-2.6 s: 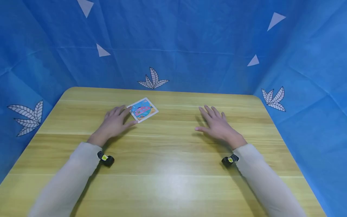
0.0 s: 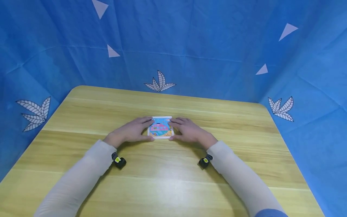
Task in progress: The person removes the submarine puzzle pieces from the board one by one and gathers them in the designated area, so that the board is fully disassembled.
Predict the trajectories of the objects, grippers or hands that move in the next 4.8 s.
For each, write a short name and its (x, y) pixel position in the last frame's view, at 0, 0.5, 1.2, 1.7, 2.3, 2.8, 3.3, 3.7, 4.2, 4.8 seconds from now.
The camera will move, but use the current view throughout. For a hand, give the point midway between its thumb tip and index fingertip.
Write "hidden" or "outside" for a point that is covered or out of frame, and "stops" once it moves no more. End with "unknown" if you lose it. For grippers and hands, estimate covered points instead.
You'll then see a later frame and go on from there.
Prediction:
white-framed submarine puzzle board: (161, 128) (169, 131) (175, 136) stops
blue corner puzzle piece with pale spot: (167, 121) (176, 125) (181, 130) (181, 130) hidden hidden hidden hidden hidden hidden
light blue edge puzzle piece: (161, 121) (169, 124) (175, 129) stops
blue corner puzzle piece with purple marking: (155, 121) (164, 124) (170, 129) hidden hidden hidden hidden hidden hidden hidden
left hand: (156, 129) (164, 132) (170, 137) (176, 139) (176, 142) stops
right hand: (170, 129) (178, 134) (185, 134) (181, 128) stops

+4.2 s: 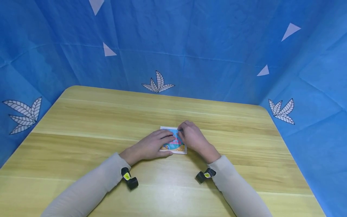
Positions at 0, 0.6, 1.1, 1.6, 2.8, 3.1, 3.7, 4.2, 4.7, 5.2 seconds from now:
blue corner puzzle piece with pale spot: hidden hidden hidden hidden hidden (181, 132) (181, 131) (181, 131) (185, 129) (196, 129)
right hand: (180, 131) (179, 131) (180, 131) (180, 132) (179, 131) (179, 130) (180, 131) (180, 129) (186, 125) (196, 124)

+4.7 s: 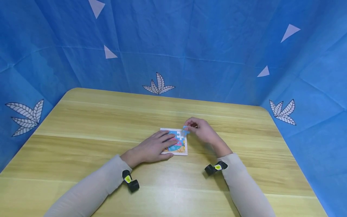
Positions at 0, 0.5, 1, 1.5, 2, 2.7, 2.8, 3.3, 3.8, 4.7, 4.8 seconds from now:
blue corner puzzle piece with pale spot: (185, 131) (197, 130) (212, 134) (221, 138) (224, 139) stops
right hand: (186, 127) (196, 125) (210, 129) (219, 131) (222, 134) (222, 133) (222, 132) (215, 128) (197, 129) (180, 132) (180, 133)

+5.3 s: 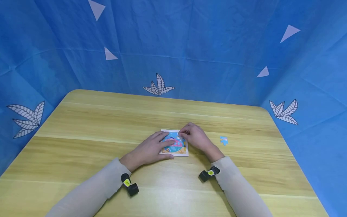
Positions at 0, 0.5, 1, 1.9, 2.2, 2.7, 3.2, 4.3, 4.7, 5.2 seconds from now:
light blue edge puzzle piece: (175, 135) (175, 135) (175, 135) (175, 135) (175, 135) (174, 135) (174, 134) (189, 130) (200, 131) (209, 132)
right hand: (180, 134) (178, 135) (180, 133) (178, 133) (179, 133) (180, 134) (178, 132) (194, 127) (204, 128) (213, 129)

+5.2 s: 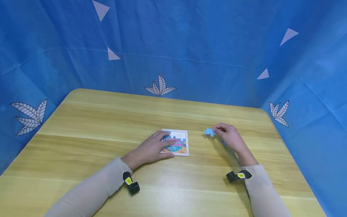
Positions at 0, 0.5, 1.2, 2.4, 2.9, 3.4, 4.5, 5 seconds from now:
light blue edge puzzle piece: (209, 132) (214, 136) (214, 139) stops
right hand: (213, 129) (217, 132) (216, 134) (207, 135) (188, 134) (175, 134) (170, 137) (170, 137)

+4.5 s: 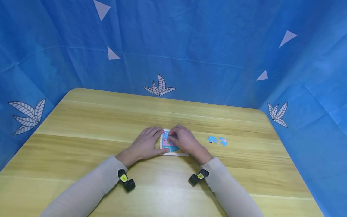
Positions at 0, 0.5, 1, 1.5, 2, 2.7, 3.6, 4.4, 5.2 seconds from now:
blue corner puzzle piece with purple marking: (166, 135) (166, 135) (166, 135) (166, 135) (167, 134) (169, 133) (178, 129) (199, 133) (202, 138)
right hand: (170, 137) (170, 137) (170, 137) (170, 137) (170, 137) (171, 133) (182, 126) (201, 129) (203, 133)

